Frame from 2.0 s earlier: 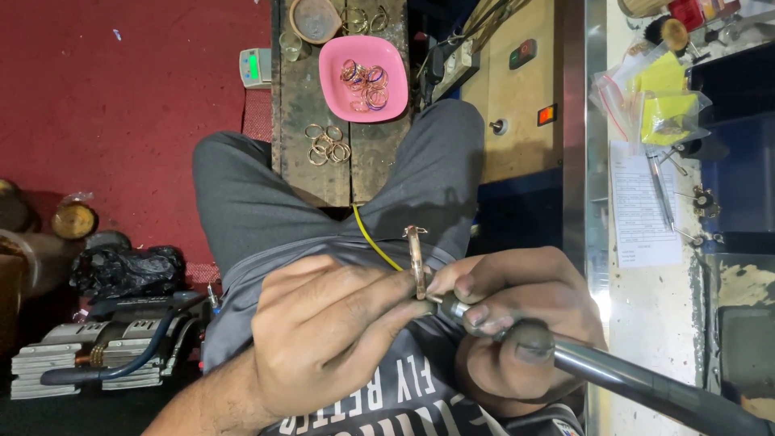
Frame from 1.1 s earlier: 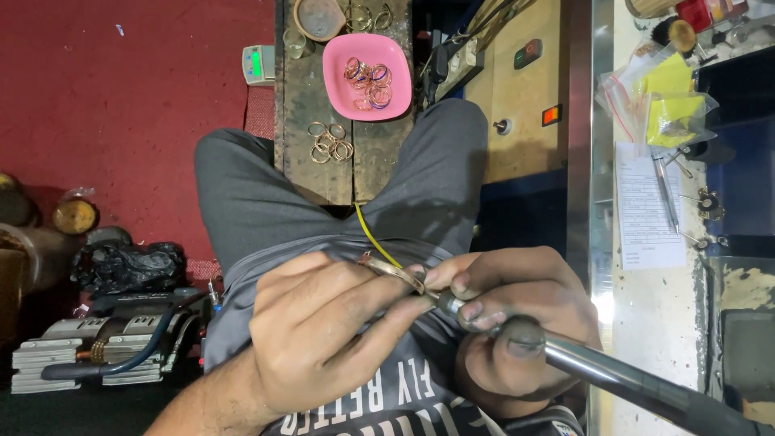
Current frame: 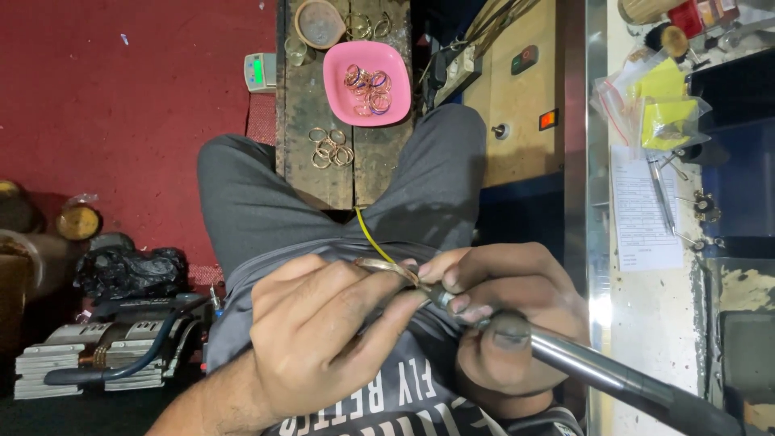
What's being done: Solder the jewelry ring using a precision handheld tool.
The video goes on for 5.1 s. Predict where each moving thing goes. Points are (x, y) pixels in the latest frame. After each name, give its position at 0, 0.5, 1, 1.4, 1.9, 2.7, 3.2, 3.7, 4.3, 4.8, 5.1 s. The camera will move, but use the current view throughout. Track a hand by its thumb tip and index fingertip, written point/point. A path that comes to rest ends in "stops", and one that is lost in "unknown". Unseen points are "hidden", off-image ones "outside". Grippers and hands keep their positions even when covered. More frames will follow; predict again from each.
rose-gold hoop ring: (389, 268) (389, 267) (396, 265) (403, 262) (410, 263) (412, 263) (413, 261) (413, 262) (390, 268) (384, 269) (383, 270)
pen-shaped metal rotary tool with yellow hose: (584, 362) (586, 364) (592, 358) (591, 354) (593, 355) (594, 355) (593, 355) (590, 356) (580, 363) (563, 364) (562, 364)
right hand: (502, 316)/(464, 312) (502, 321)/(464, 312) (508, 316)/(470, 308) (512, 322)/(471, 312) (508, 317)/(474, 318) (507, 316)/(479, 316) (515, 315)/(480, 312) (518, 323)/(482, 315) (490, 309)/(470, 315) (491, 325)/(456, 311) (493, 325)/(456, 311)

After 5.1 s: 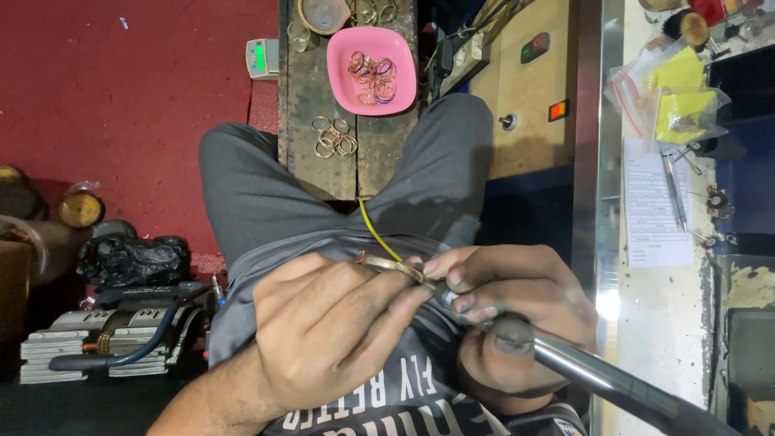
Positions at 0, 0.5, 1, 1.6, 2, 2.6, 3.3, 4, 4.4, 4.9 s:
rose-gold hoop ring: (390, 265) (391, 263) (400, 265) (394, 188) (396, 188) (425, 256) (439, 232) (401, 236) (410, 244) (413, 242)
pen-shaped metal rotary tool with yellow hose: (579, 369) (586, 368) (598, 365) (627, 373) (584, 317) (529, 298) (535, 305) (582, 339) (616, 367) (602, 361)
left hand: (427, 286)/(407, 280) (427, 289)/(408, 281) (434, 295)/(413, 282) (395, 230)/(388, 217) (404, 226)/(395, 209) (415, 298)/(431, 274) (434, 277)/(437, 261) (418, 289)/(411, 261) (429, 288)/(410, 248) (437, 276)/(420, 247)
right hand: (507, 328)/(466, 309) (509, 321)/(472, 314) (512, 320)/(478, 314) (616, 363)/(531, 303) (558, 267)/(552, 249) (462, 236)/(499, 246) (470, 225)/(515, 231) (553, 337)/(567, 278) (544, 323)/(511, 305) (520, 326)/(492, 303)

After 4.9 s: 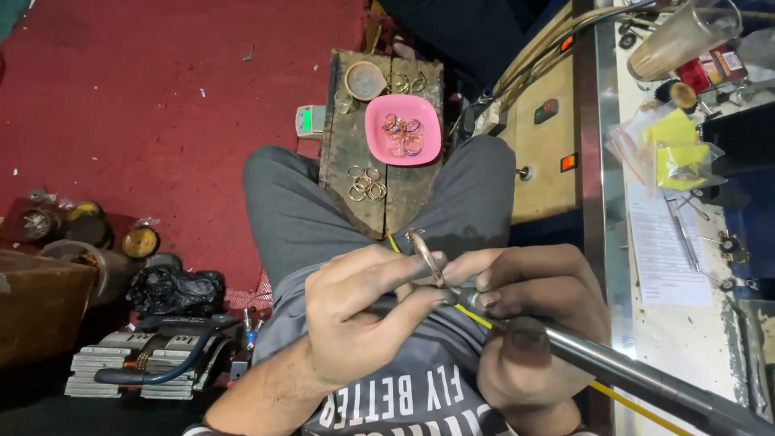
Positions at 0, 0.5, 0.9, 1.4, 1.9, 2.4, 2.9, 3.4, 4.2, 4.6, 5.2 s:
rose-gold hoop ring: (426, 257) (423, 258) (420, 259) (414, 264) (413, 263) (424, 261) (516, 309) (512, 296) (503, 277) (500, 268) (475, 268)
pen-shaped metal rotary tool with yellow hose: (591, 356) (586, 352) (580, 353) (573, 354) (570, 352) (603, 356) (609, 317) (605, 290) (589, 273) (589, 252) (555, 269)
left hand: (447, 290)/(432, 261) (444, 291)/(424, 271) (443, 291)/(422, 274) (446, 288)/(419, 278) (446, 287)/(419, 276) (450, 294)/(433, 271) (366, 252)/(374, 240) (261, 374)/(259, 385) (251, 369)/(253, 377) (245, 310)/(241, 313) (469, 296)/(467, 283)
right hand: (514, 317)/(495, 310) (519, 316)/(490, 303) (509, 326)/(484, 305) (509, 315)/(479, 305) (497, 335)/(478, 302) (513, 329)/(521, 306) (592, 271)/(586, 264) (556, 264)/(558, 242) (576, 266)/(536, 234) (552, 217)/(533, 207) (515, 228)/(518, 213)

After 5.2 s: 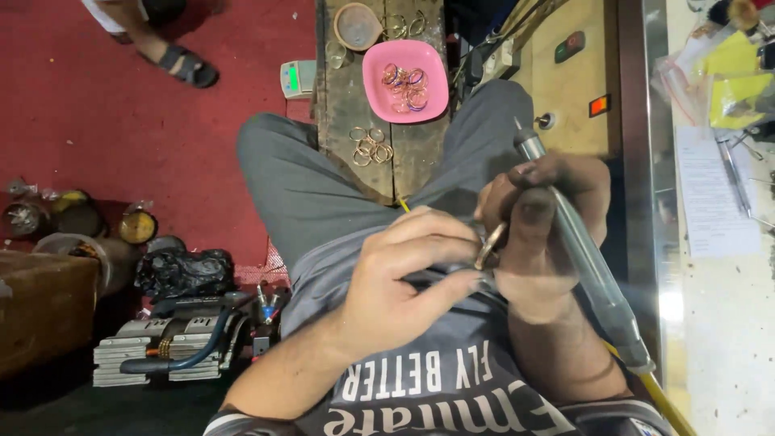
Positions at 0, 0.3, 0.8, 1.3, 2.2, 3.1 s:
rose-gold hoop ring: (489, 246) (446, 237) (453, 241) (443, 233) (443, 236) (439, 239)
pen-shaped metal rotary tool with yellow hose: (581, 245) (666, 258) (684, 317) (666, 329) (631, 327) (611, 338)
left hand: (482, 274)/(479, 259) (473, 279)/(465, 251) (471, 284)/(468, 251) (462, 269)/(454, 236) (455, 275)/(445, 235) (451, 271)/(445, 244)
right hand: (536, 202)/(535, 181) (589, 245)/(653, 158) (653, 317)/(606, 271) (578, 318)/(547, 277) (549, 300)/(512, 284) (541, 307)/(501, 295)

